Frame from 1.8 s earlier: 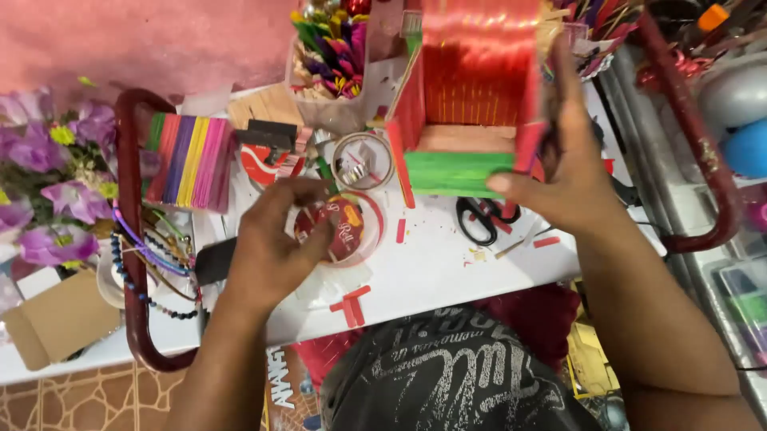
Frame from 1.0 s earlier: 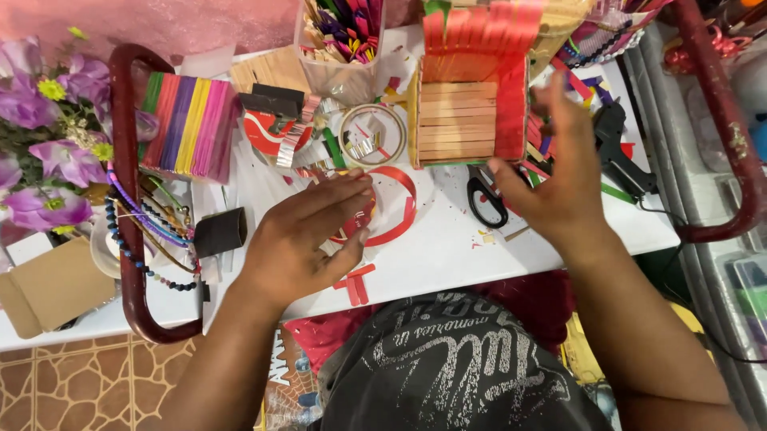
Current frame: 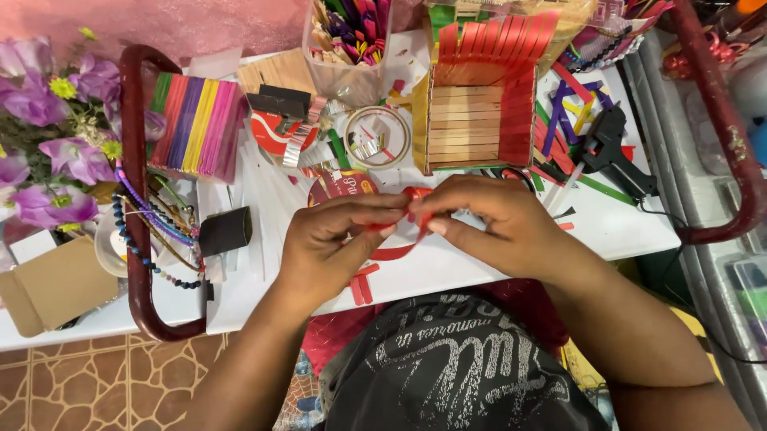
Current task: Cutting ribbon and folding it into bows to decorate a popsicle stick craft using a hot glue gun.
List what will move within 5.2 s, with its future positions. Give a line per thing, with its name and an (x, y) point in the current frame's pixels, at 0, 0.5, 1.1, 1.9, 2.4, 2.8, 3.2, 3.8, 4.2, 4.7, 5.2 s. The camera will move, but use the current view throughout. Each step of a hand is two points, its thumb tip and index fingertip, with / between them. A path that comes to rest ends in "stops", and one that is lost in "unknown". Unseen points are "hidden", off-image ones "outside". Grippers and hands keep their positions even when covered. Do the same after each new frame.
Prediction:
red ribbon piece: (410, 213) (411, 191) (418, 147) (406, 145) (407, 152) (416, 153) (413, 154) (418, 160) (429, 170) (454, 188) (473, 199)
left hand: (387, 227)/(401, 212) (420, 224)/(408, 197) (402, 174)/(405, 160) (402, 165)/(404, 162) (402, 176)/(402, 174) (409, 182)/(409, 178) (413, 185)/(411, 178) (419, 192)/(412, 186) (432, 201)/(421, 192) (455, 213)/(446, 205) (470, 219)/(466, 215)
right hand: (432, 224)/(414, 207) (417, 194)/(414, 169) (430, 164)/(430, 115) (414, 174)/(417, 135) (415, 183)/(417, 162) (424, 179)/(430, 165) (423, 181)/(431, 170) (430, 187)/(436, 181) (442, 195)/(446, 186) (463, 210)/(467, 202) (479, 218)/(485, 212)

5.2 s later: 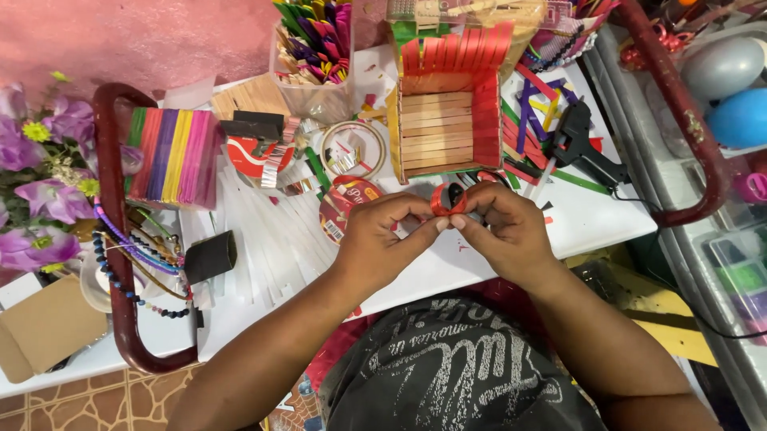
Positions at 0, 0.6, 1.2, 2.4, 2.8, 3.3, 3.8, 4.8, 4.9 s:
red and green popsicle stick box: (449, 104) (449, 104) (449, 104) (425, 49) (416, 54) (414, 55) (415, 54) (420, 60) (420, 60)
red ribbon piece: (448, 202) (449, 194) (448, 189) (441, 115) (442, 108) (439, 98) stops
left hand: (446, 222)/(442, 218) (446, 209)/(446, 207) (429, 221)/(423, 206) (417, 123)/(468, 23) (430, 124)/(470, 23) (435, 120)/(465, 18) (433, 115)/(458, 12) (424, 118)/(445, 79) (427, 117)/(440, 96)
right hand: (456, 220)/(461, 214) (453, 210)/(460, 202) (452, 200)/(457, 195) (450, 131)/(452, 132) (449, 123)/(454, 127) (450, 119)/(459, 113) (454, 118)/(471, 120) (457, 120)/(464, 119) (457, 122)/(463, 122)

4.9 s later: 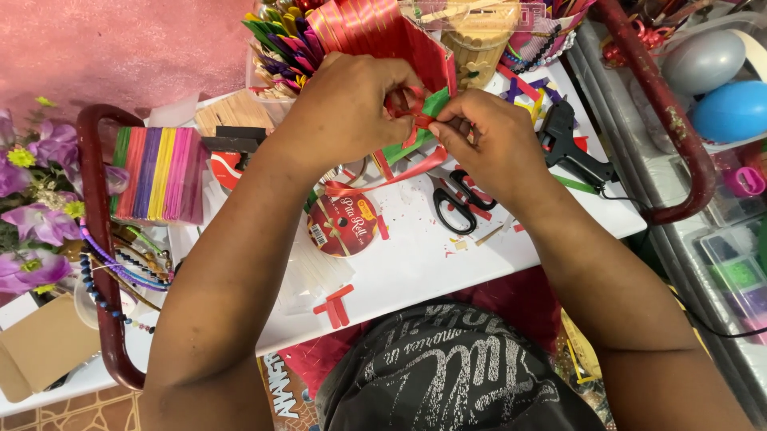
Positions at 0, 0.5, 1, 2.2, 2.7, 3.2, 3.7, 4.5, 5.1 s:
red ribbon piece: (411, 108) (420, 123) (420, 149) (365, 145) (357, 176) (361, 182) (352, 182) (400, 206) (393, 205)
black-handled scissors: (454, 196) (454, 196) (461, 207) (469, 260) (451, 257) (450, 259) (504, 262) (467, 251) (467, 251)
left hand: (404, 125)/(415, 104) (417, 136)/(422, 109) (415, 157)/(415, 137) (374, 155)/(362, 153) (362, 182)/(346, 185) (368, 187)/(355, 190) (360, 181)/(352, 186) (405, 215)/(396, 191) (396, 210)/(383, 188)
right hand: (434, 129)/(440, 128) (451, 150)/(450, 146) (471, 217)/(465, 176) (508, 323)/(461, 278) (480, 303)/(435, 263) (460, 294)/(435, 263) (501, 293)/(515, 268) (462, 239)/(453, 206) (443, 248)/(439, 202)

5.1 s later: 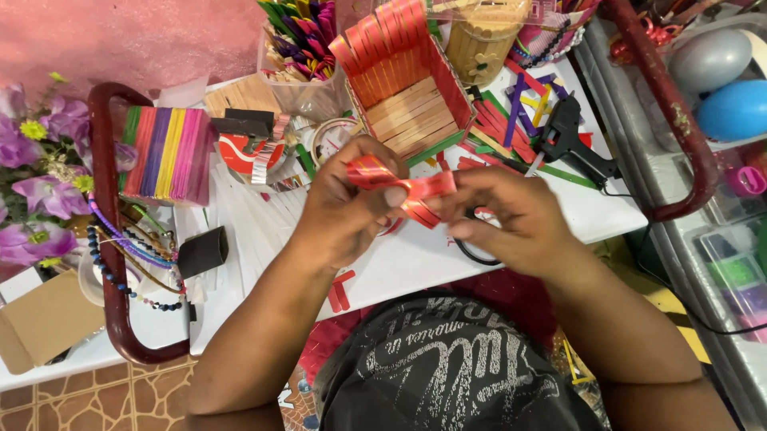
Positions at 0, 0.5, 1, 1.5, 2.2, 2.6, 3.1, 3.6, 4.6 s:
red ribbon piece: (401, 188) (402, 185) (440, 186) (452, 171) (456, 165) (467, 149) (458, 154) (462, 155) (473, 157)
black hot glue gun: (568, 136) (568, 136) (568, 136) (568, 136) (568, 136) (568, 136) (568, 136) (568, 136) (577, 116)
left hand: (405, 192)/(392, 171) (410, 204)/(400, 174) (453, 213)/(441, 132) (456, 200)/(430, 132) (452, 190)/(427, 150) (456, 200)/(436, 144) (457, 191)/(451, 178) (457, 188)/(451, 179) (448, 185)/(449, 176)
right hand: (449, 233)/(446, 188) (516, 152)/(524, 186) (463, 205)/(468, 199) (468, 187)/(476, 180) (465, 191)/(469, 178) (474, 179)/(479, 170) (463, 181)/(470, 173) (485, 184)/(496, 167) (581, 156)/(598, 117)

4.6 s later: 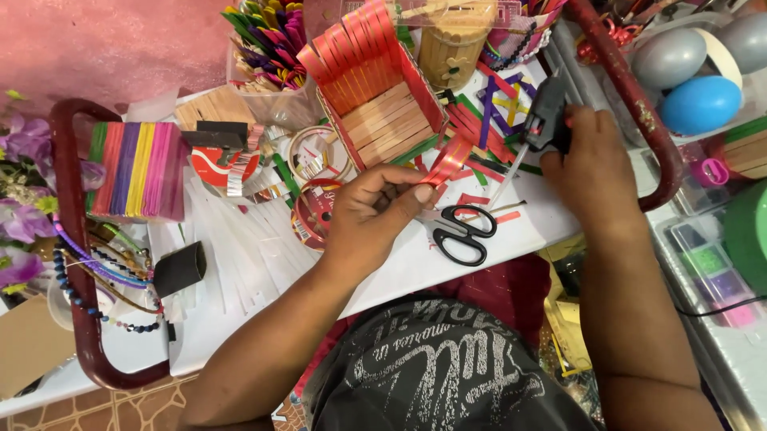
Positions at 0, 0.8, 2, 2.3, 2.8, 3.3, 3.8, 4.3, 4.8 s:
red ribbon piece: (447, 163) (452, 164) (456, 140) (436, 134) (455, 147) (473, 153) (469, 179) (459, 176) (449, 169)
black hot glue gun: (548, 117) (560, 214) (529, 195) (537, 141) (516, 147) stops
left hand: (424, 192)/(425, 183) (426, 187)/(443, 173) (452, 182)/(460, 140) (435, 179)/(434, 129) (443, 200)/(458, 155) (450, 236)/(489, 213) (445, 217)/(444, 193) (445, 205)/(437, 169) (439, 202)/(420, 174)
right hand: (554, 156)/(569, 117) (534, 240)/(528, 232) (511, 216)/(509, 209) (529, 167)/(540, 142) (518, 156)/(510, 132) (475, 161)/(450, 130) (496, 162)/(454, 163) (469, 188)/(484, 171) (469, 188)/(479, 171)

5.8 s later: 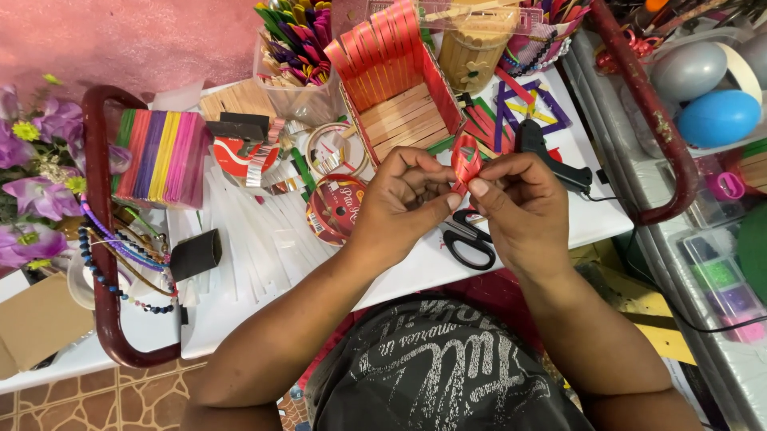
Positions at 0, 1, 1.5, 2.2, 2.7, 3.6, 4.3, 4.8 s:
red ribbon piece: (465, 164) (458, 169) (462, 177) (464, 172) (461, 177) (460, 177) (432, 159) (451, 169)
left hand: (458, 203)/(436, 169) (462, 191)/(437, 148) (461, 200)/(449, 172) (457, 196)/(439, 153) (454, 194)/(438, 151) (452, 196)/(435, 149) (410, 172)/(433, 114) (446, 206)/(459, 122)
right hand: (473, 183)/(487, 177) (466, 195)/(477, 179) (469, 198)/(482, 188) (463, 190)/(471, 186) (460, 194)/(467, 189) (458, 195)/(466, 192) (432, 177)/(433, 173) (455, 180)/(459, 185)

